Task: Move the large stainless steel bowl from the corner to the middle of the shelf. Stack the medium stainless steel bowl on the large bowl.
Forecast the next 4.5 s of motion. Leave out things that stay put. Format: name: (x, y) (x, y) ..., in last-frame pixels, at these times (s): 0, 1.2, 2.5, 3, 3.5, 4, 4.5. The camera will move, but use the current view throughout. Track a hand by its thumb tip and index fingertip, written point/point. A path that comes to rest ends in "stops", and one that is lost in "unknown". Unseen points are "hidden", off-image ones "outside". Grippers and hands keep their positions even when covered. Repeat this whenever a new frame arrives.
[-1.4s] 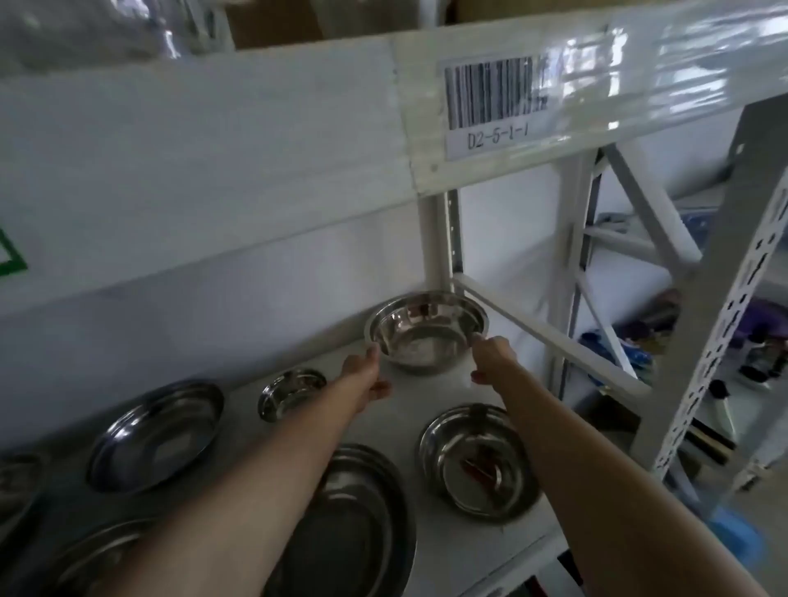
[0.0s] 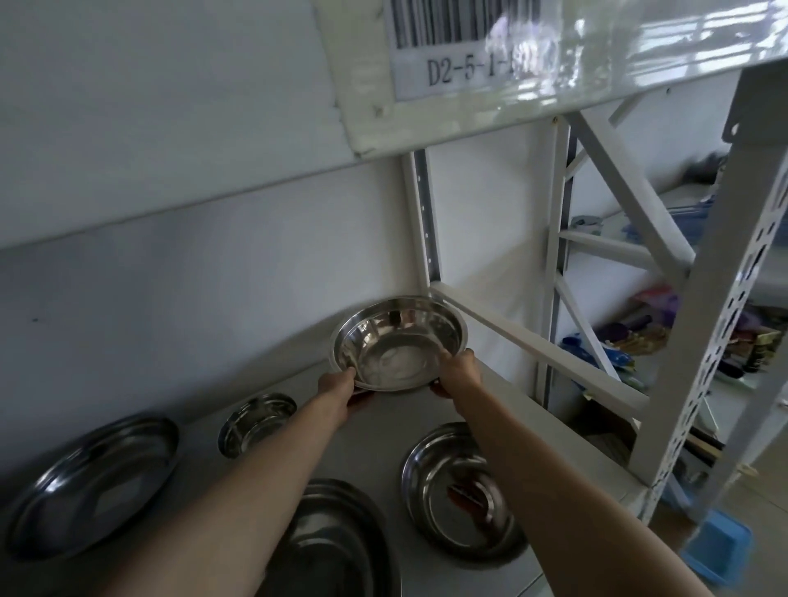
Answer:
large stainless steel bowl: (399, 343) (253, 373) outside outside outside outside outside
left hand: (358, 373)/(361, 372) (142, 430)/(166, 431) outside outside outside outside outside
right hand: (437, 346)/(447, 354) (308, 350)/(311, 380) outside outside outside outside outside

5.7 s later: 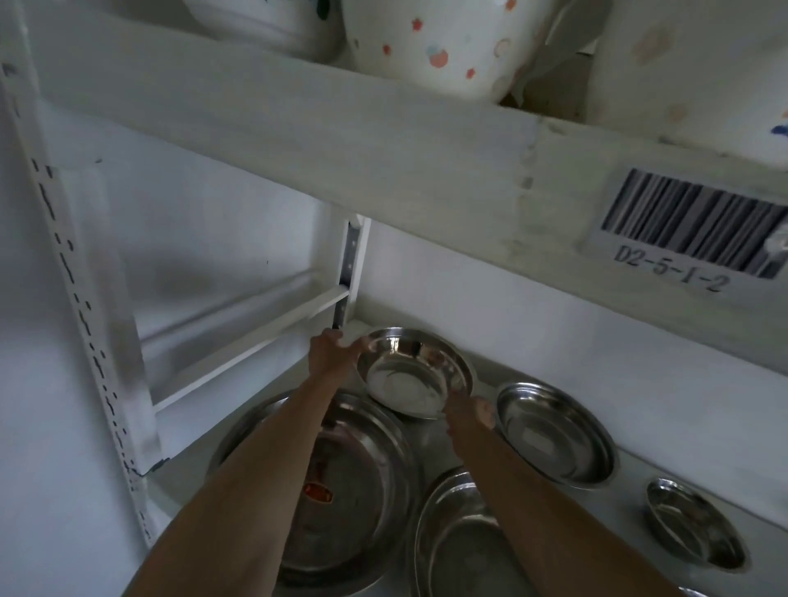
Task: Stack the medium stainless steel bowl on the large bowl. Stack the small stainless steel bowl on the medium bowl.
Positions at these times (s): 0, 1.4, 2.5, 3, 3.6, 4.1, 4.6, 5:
medium stainless steel bowl: (414, 373) (426, 356) (525, 461) (523, 569) outside stops
left hand: (370, 333)/(345, 342) (378, 335)/(370, 347) (451, 443)/(444, 448) (439, 569)/outside outside outside/(449, 588) (447, 591)/outside (456, 595)/outside
right hand: (451, 390)/(470, 410) (468, 380)/(460, 394) (615, 494)/(600, 532) outside outside outside outside outside

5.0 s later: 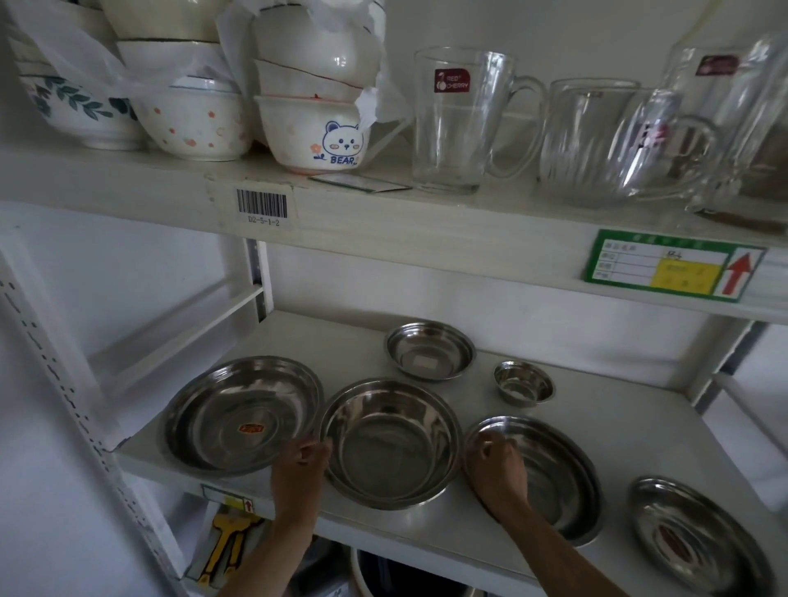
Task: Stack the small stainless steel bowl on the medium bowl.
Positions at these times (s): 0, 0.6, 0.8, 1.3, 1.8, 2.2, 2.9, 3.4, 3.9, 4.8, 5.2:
shallow steel bowl with white sticker: (430, 350) (430, 350) (430, 350) (430, 350) (430, 350) (431, 353) (438, 336) (466, 335) (515, 381) (540, 473) (538, 480)
left hand: (330, 441)/(328, 449) (432, 375)/(433, 388) (432, 355)/(424, 370) (410, 336)/(399, 348) (403, 343)/(384, 355) (398, 354)/(388, 361) (403, 342)/(399, 348) (431, 337)/(431, 346) (475, 395)/(474, 401) (510, 491)/(497, 483) (512, 496)/(492, 497)
right hand: (478, 443)/(475, 447) (492, 389)/(486, 409) (483, 371)/(475, 394) (468, 358)/(462, 384) (457, 362)/(453, 378) (451, 378)/(446, 389) (469, 360)/(460, 364) (509, 358)/(503, 366) (575, 402)/(567, 419) (613, 499)/(605, 515) (606, 505)/(608, 503)

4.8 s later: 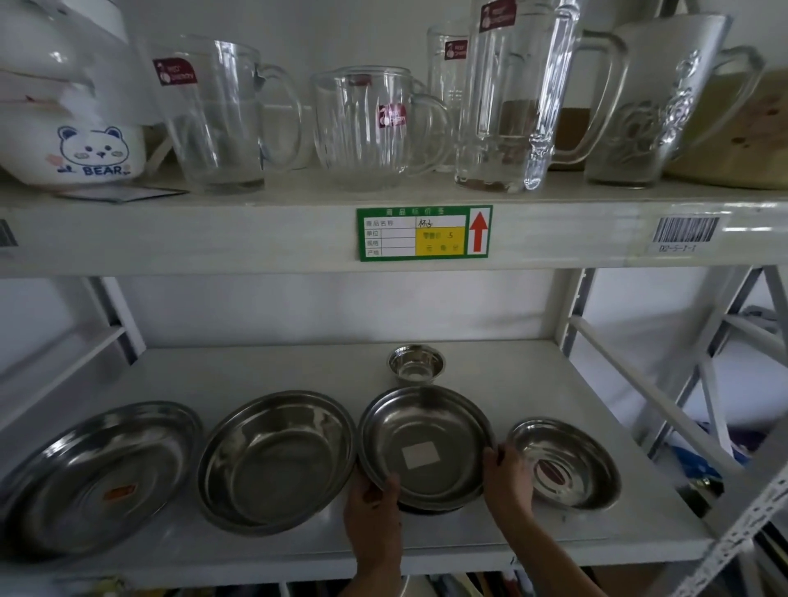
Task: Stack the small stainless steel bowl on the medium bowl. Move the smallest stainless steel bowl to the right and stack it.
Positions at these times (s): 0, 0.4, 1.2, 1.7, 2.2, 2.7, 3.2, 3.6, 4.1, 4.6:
smallest stainless steel bowl: (416, 363) (416, 363) (416, 363) (416, 363) (416, 363) (416, 363) (415, 363) (419, 360) (452, 347) (549, 371)
left hand: (397, 474)/(387, 469) (399, 478)/(382, 485) (401, 480)/(374, 476) (397, 472)/(378, 480) (382, 394)/(392, 405) (377, 367)/(390, 375) (383, 365)/(394, 376) (392, 363)/(406, 374) (419, 360)/(434, 370) (480, 373)/(493, 387)
right hand: (491, 450)/(487, 467) (487, 457)/(489, 456) (488, 459)/(491, 450) (480, 448)/(492, 439) (445, 377)/(450, 386) (439, 367)/(444, 385) (433, 376)/(435, 383) (439, 374)/(439, 378) (476, 363)/(474, 369) (578, 393)/(571, 398)

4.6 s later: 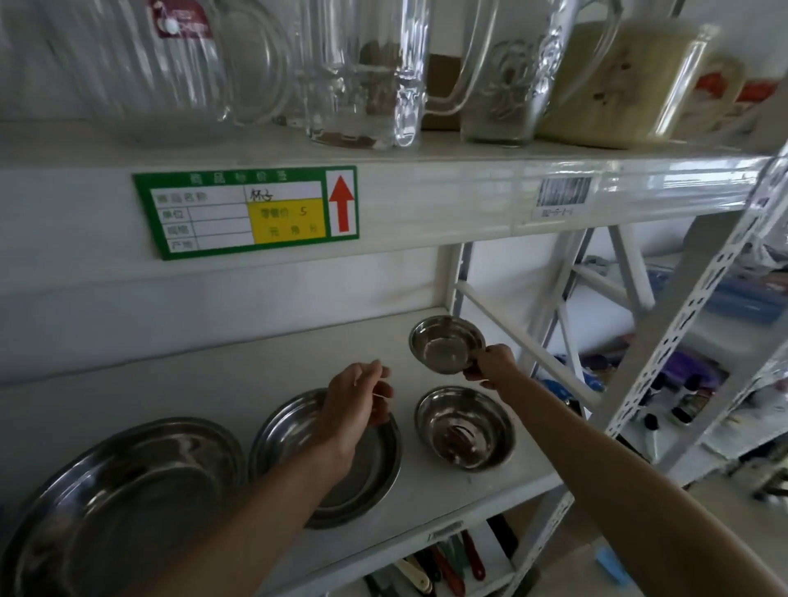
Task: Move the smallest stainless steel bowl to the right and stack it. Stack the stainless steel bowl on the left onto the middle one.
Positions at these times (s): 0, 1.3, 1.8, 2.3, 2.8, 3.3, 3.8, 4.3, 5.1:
smallest stainless steel bowl: (446, 343) (533, 396) (536, 411) (538, 417) (540, 416) (541, 420) (541, 420) (541, 420) hidden
left hand: (377, 363)/(393, 374) (431, 374)/(443, 389) (426, 375)/(438, 390) (420, 378)/(433, 393) (425, 376)/(437, 390) (408, 365)/(420, 379) (324, 361)/(338, 371) (189, 399)/(201, 406) outside
right hand: (473, 358)/(468, 364) (558, 414)/(551, 421) (564, 430)/(566, 427) (564, 442)/(557, 446) (573, 428)/(574, 445) (543, 371)/(548, 398) (418, 340)/(419, 374) (282, 359)/(288, 396) (191, 407)/(214, 408)

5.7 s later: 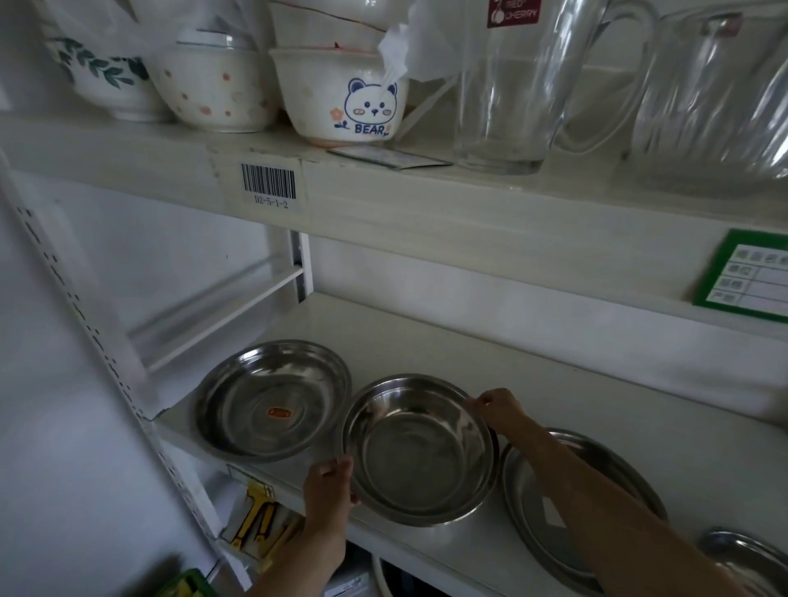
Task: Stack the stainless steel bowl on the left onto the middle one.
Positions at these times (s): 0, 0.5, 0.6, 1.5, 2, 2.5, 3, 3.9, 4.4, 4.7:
medium stainless steel bowl: (419, 449) (424, 442) (427, 435) (322, 366) (274, 385) (275, 395) (274, 400) (276, 402) (325, 408) (365, 420)
wide steel dish with orange sticker: (273, 400) (273, 400) (273, 400) (273, 400) (273, 400) (273, 400) (241, 432) (244, 438) (293, 458) (338, 479)
left hand: (351, 458)/(354, 463) (357, 447)/(357, 455) (362, 437)/(360, 446) (242, 361)/(252, 382) (198, 385)/(204, 399) (200, 388)/(201, 405) (200, 392)/(193, 409) (201, 396)/(206, 421) (257, 389)/(258, 414) (298, 387)/(297, 410)
right hand: (464, 398)/(476, 422) (472, 396)/(477, 410) (476, 391)/(480, 407) (385, 330)/(387, 342) (335, 349)/(340, 361) (338, 363)/(341, 374) (339, 370)/(346, 375) (341, 376)/(351, 394) (393, 392)/(400, 410) (438, 413)/(441, 432)

